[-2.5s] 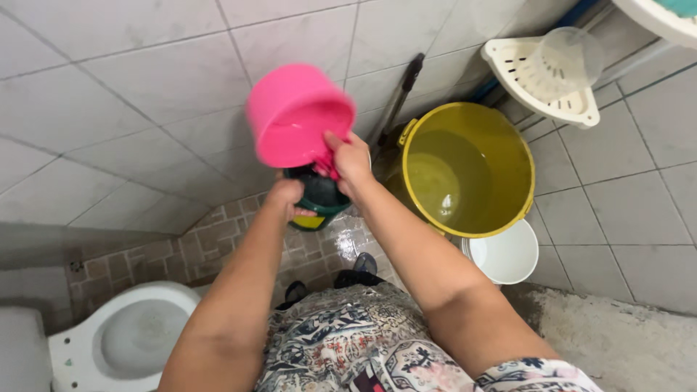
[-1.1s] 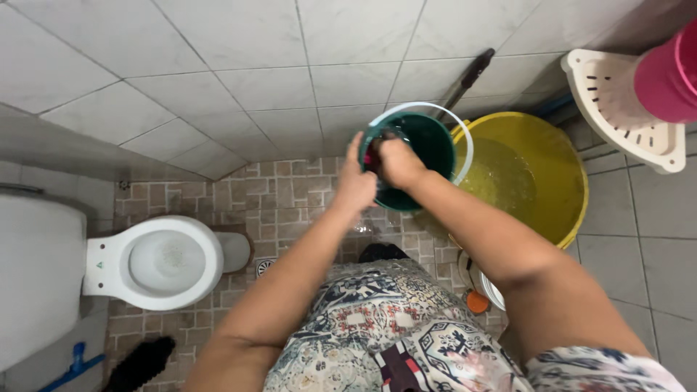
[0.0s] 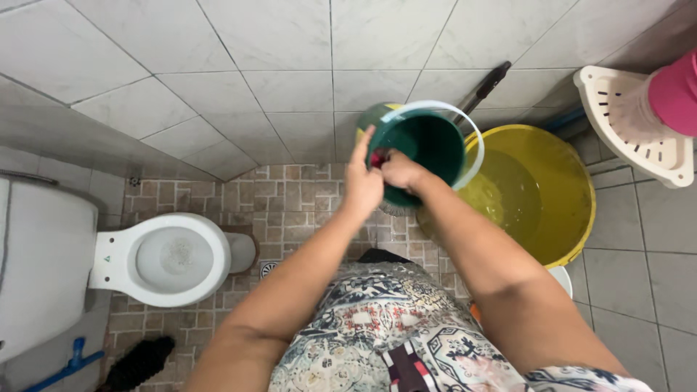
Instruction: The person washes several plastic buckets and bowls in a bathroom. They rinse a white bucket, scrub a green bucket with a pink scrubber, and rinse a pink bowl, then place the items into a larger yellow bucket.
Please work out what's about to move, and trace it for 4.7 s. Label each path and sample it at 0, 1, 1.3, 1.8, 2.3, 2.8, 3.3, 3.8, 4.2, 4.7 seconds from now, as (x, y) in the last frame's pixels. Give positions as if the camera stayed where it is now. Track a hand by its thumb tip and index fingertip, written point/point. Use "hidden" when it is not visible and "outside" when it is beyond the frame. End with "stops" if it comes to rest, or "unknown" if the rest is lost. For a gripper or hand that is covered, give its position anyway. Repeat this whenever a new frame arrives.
green bucket with yellow label: (414, 152) (435, 181) (431, 173) (408, 167) (334, 163) (285, 153) (255, 139) (224, 210) (243, 215) (230, 177)
pink scrubber cloth: (378, 159) hidden hidden (378, 165) (335, 133) (340, 129) (326, 157) (302, 148) hidden hidden
left hand: (372, 169)/(372, 124) (400, 200)/(380, 157) (394, 191)/(381, 146) (375, 182)/(358, 149) (315, 189)/(302, 159) (271, 182)/(237, 165) (205, 145)/(130, 151) (264, 164)/(231, 165) (292, 154)/(269, 153) (280, 106)/(255, 100)
right hand: (374, 170)/(369, 161) (384, 174)/(381, 168) (413, 155)/(413, 149) (376, 143)/(364, 149) (324, 132)/(321, 130) (317, 137)/(331, 129) (301, 146)/(302, 145) (298, 131)/(290, 148) (279, 131)/(267, 137) (305, 113)/(296, 108)

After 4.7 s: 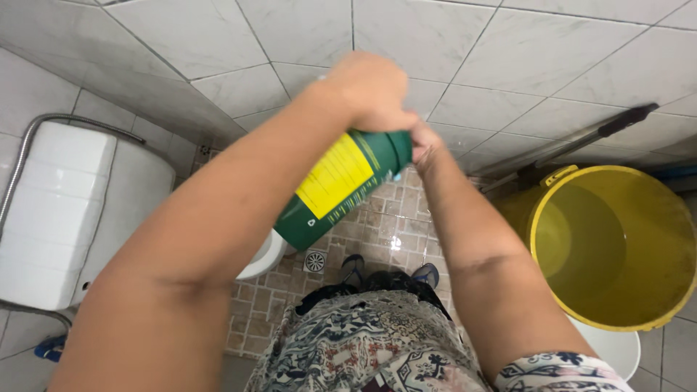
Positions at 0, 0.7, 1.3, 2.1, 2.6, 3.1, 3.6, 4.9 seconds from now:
pink plastic dipper bowl: outside outside outside outside outside outside (668, 196) (574, 261)
green bucket with yellow label: (340, 183) (368, 186) (418, 188) (444, 200) (540, 204) (534, 217) (535, 223) (459, 214)
pink scrubber cloth: hidden (455, 113) (504, 186) outside outside (647, 235) outside hidden
left hand: (410, 121)/(379, 108) (365, 109)/(347, 126) (409, 114)/(390, 129) (440, 129)/(417, 142) (635, 206)/(674, 156) (622, 216)/(608, 200) (611, 215)/(592, 198) (482, 237)/(472, 221)
right hand: (398, 119)/(390, 112) (468, 82)/(461, 103) (502, 183)/(504, 190) outside outside (652, 237)/(655, 221) outside (556, 280)/(603, 277)

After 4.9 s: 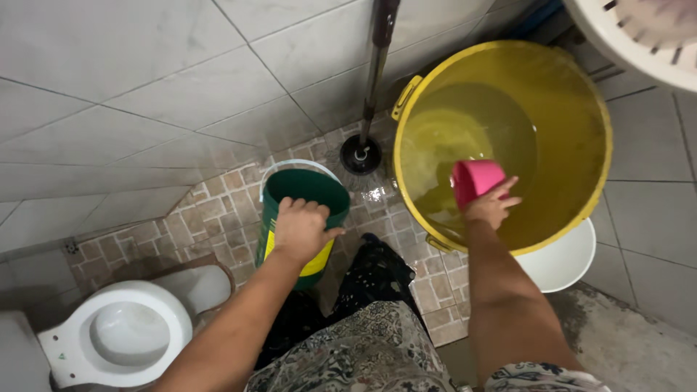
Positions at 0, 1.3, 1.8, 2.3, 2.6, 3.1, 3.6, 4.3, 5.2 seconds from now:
pink plastic dipper bowl: (478, 183) (288, 42) (347, 46) (309, 86) (312, 123) (528, 133) (502, 169) stops
green bucket with yellow label: (302, 223) (311, 175) (316, 180) (318, 204) (327, 211) (333, 167) (340, 149) (327, 195) (302, 177)
left hand: (342, 235)/(322, 222) (279, 144)/(281, 160) (326, 224)/(341, 206) (324, 212)/(326, 176) (328, 205)/(333, 181) (325, 223)/(328, 212) (308, 217)/(214, 180) (313, 257)/(242, 205) (278, 235)/(217, 178)
right hand: (476, 204)/(520, 178) (309, 113)/(297, 98) (360, 118)/(358, 102) (331, 100)/(327, 94) (373, 81)/(360, 79) (492, 157)/(490, 156) (382, 187)/(383, 152) (335, 164)/(334, 140) (274, 187)/(284, 177)

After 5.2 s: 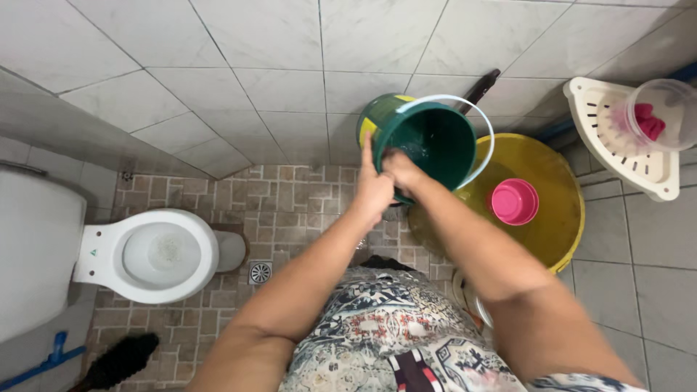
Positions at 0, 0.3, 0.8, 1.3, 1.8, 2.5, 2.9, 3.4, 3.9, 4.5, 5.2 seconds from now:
green bucket with yellow label: (419, 147) (398, 140) (388, 144) (379, 115) (379, 118) (406, 133) (444, 134) (422, 136) (435, 143) (430, 149) (431, 172)
left hand: (387, 177)/(367, 132) (368, 167)/(358, 133) (365, 176)/(362, 150) (436, 152)/(438, 130) (421, 129)/(419, 96) (411, 176)/(409, 164) (411, 130)/(410, 102) (392, 158)/(370, 119) (394, 165)/(379, 113) (389, 170)/(381, 115) (396, 186)/(395, 135)
right hand: (370, 162)/(373, 162) (413, 199)/(423, 184) (414, 183)/(415, 182) (414, 171)/(415, 168) (417, 181)/(416, 178) (433, 183)/(434, 183) (455, 185)/(452, 181) (433, 167)/(424, 154) (415, 152)/(420, 141) (415, 144)/(434, 129) (389, 166)/(400, 162)

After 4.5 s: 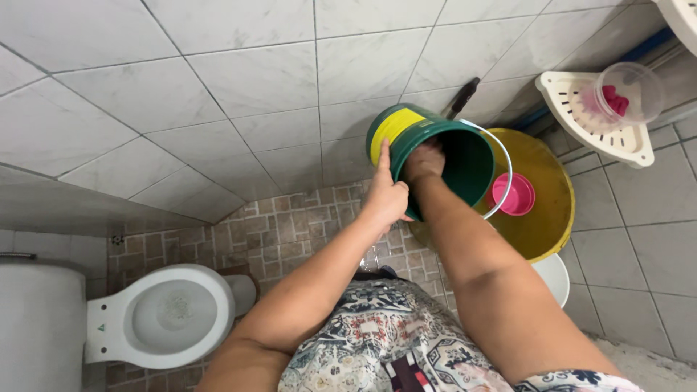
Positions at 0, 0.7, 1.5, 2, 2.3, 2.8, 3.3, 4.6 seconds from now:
green bucket with yellow label: (433, 161) (437, 181) (535, 271) (644, 373) (673, 383) (615, 362) (503, 209) (524, 217)
large white bucket: (550, 281) (550, 281) (550, 281) (550, 281) (550, 281) (550, 281) (559, 278) (625, 348)
left hand: (402, 188)/(383, 139) (408, 201)/(397, 154) (494, 231)/(474, 234) (532, 305)/(537, 308) (552, 313)/(552, 319) (573, 310)/(561, 313) (467, 209)/(467, 199) (541, 283)/(517, 234)
right hand: (407, 155)/(422, 138) (389, 181)/(397, 175) (508, 298)/(527, 299) (608, 349)/(620, 347) (630, 345)/(632, 337) (615, 328)/(625, 321) (569, 304)/(572, 305) outside

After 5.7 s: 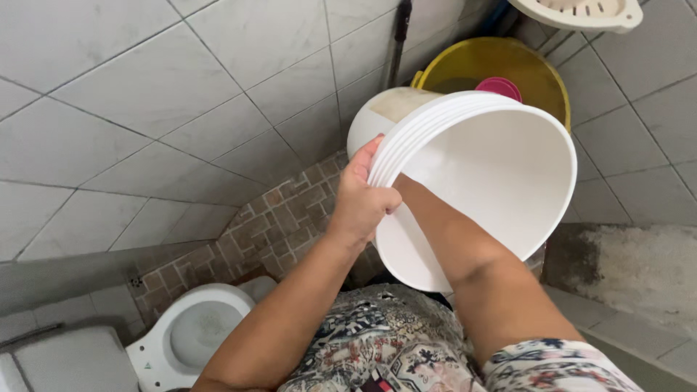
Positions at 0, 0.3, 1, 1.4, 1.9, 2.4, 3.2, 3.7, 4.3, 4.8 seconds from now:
large white bucket: (468, 185) (461, 181) (414, 142) (410, 140) (398, 136) (375, 120) (476, 198) (552, 250) (559, 239) (526, 203)
left hand: (396, 197)/(391, 139) (393, 199)/(381, 135) (337, 175)/(341, 143) (346, 169)/(340, 159) (322, 169)/(326, 159) (287, 143)/(303, 129) (386, 182)/(392, 165) (473, 213)/(489, 196) (493, 236)/(488, 218) (516, 213)/(521, 194)
right hand: (374, 187)/(372, 176) (412, 142)/(414, 130) (471, 154)/(489, 141) (426, 139)/(443, 111) (267, 170)/(303, 114) (224, 177)/(256, 108) (368, 199)/(406, 150) (614, 302)/(623, 291) (558, 284)/(556, 282) (507, 233)/(505, 230)

